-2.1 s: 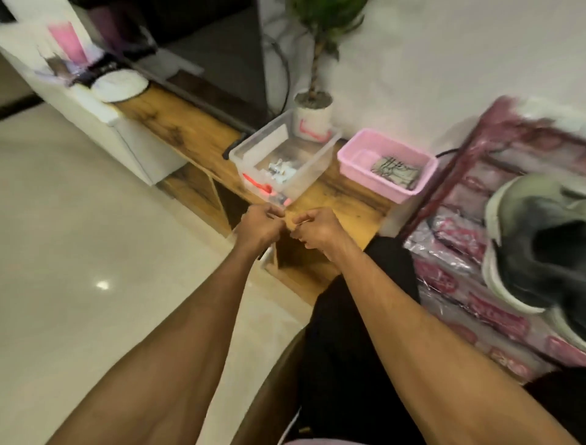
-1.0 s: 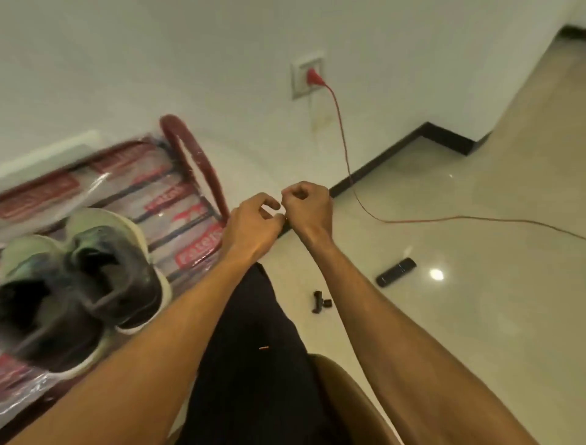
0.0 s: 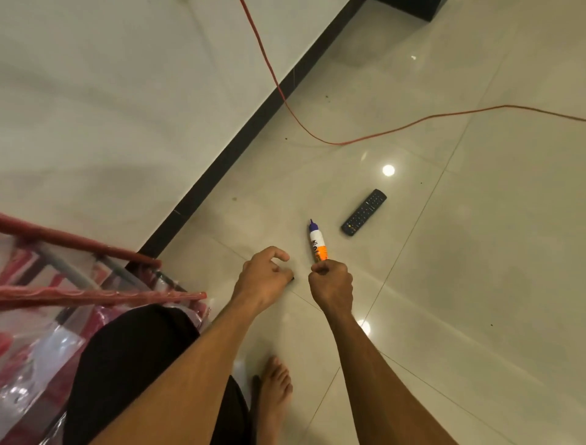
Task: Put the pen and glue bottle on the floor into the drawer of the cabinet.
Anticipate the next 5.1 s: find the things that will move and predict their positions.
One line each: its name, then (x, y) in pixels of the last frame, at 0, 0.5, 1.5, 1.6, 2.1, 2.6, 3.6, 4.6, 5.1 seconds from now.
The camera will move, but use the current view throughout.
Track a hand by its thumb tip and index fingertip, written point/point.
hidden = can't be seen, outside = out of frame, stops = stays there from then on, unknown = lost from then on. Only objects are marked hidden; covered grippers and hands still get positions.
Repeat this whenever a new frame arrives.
white glue bottle with blue cap: (318, 242) (318, 242) (300, 234) (292, 231) (262, 228) (251, 227) (229, 218) hidden hidden
black phone holder clamp: (281, 279) (281, 279) (281, 279) (281, 279) (281, 279) (276, 277) (273, 242) hidden hidden
left hand: (292, 271)/(293, 260) (289, 252)/(290, 236) (283, 242)/(277, 234) (282, 236)/(274, 231) (275, 232)/(267, 230) (260, 237)/(251, 231) (245, 226)/(234, 219) unknown
right hand: (315, 273)/(311, 265) (320, 256)/(326, 250) (300, 250)/(304, 241) (293, 249)/(296, 237) (275, 251)/(270, 234) (279, 278)/(286, 266) (275, 243)/(272, 238) unknown

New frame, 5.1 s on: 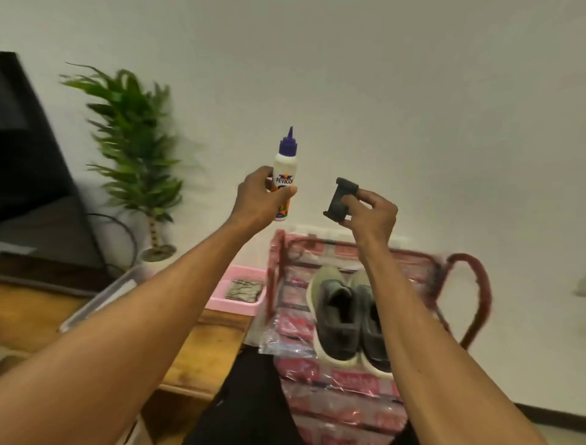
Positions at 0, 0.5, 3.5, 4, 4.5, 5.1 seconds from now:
white glue bottle with blue cap: (285, 179) (83, 283) hidden (98, 416) (94, 422) (94, 422)
black phone holder clamp: (342, 200) (180, 248) hidden hidden (105, 444) (105, 444)
left hand: (293, 183)/(284, 176) (103, 290)/(89, 282) unknown
right hand: (343, 203)/(346, 193) (184, 246)/(177, 238) unknown

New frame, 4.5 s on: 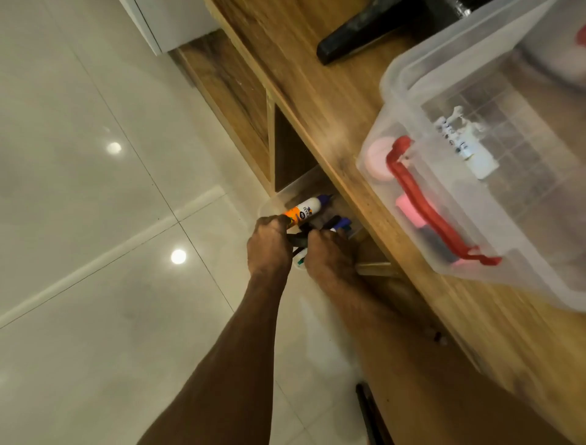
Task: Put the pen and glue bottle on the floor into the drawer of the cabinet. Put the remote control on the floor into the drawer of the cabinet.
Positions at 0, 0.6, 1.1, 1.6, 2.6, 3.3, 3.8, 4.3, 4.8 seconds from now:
left hand: (282, 236)/(285, 216) (285, 282)/(300, 261) outside/(473, 415) unknown
right hand: (312, 246)/(311, 238) (325, 308)/(316, 277) outside unknown

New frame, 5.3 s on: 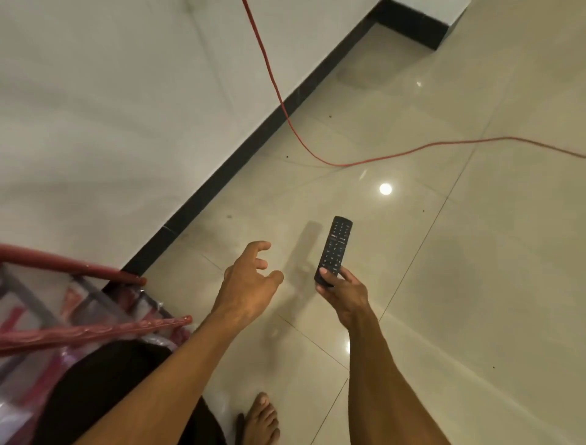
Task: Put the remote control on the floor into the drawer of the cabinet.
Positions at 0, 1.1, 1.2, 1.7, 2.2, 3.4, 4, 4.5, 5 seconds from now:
black remote control: (333, 251) hidden hidden hidden hidden hidden outside outside outside

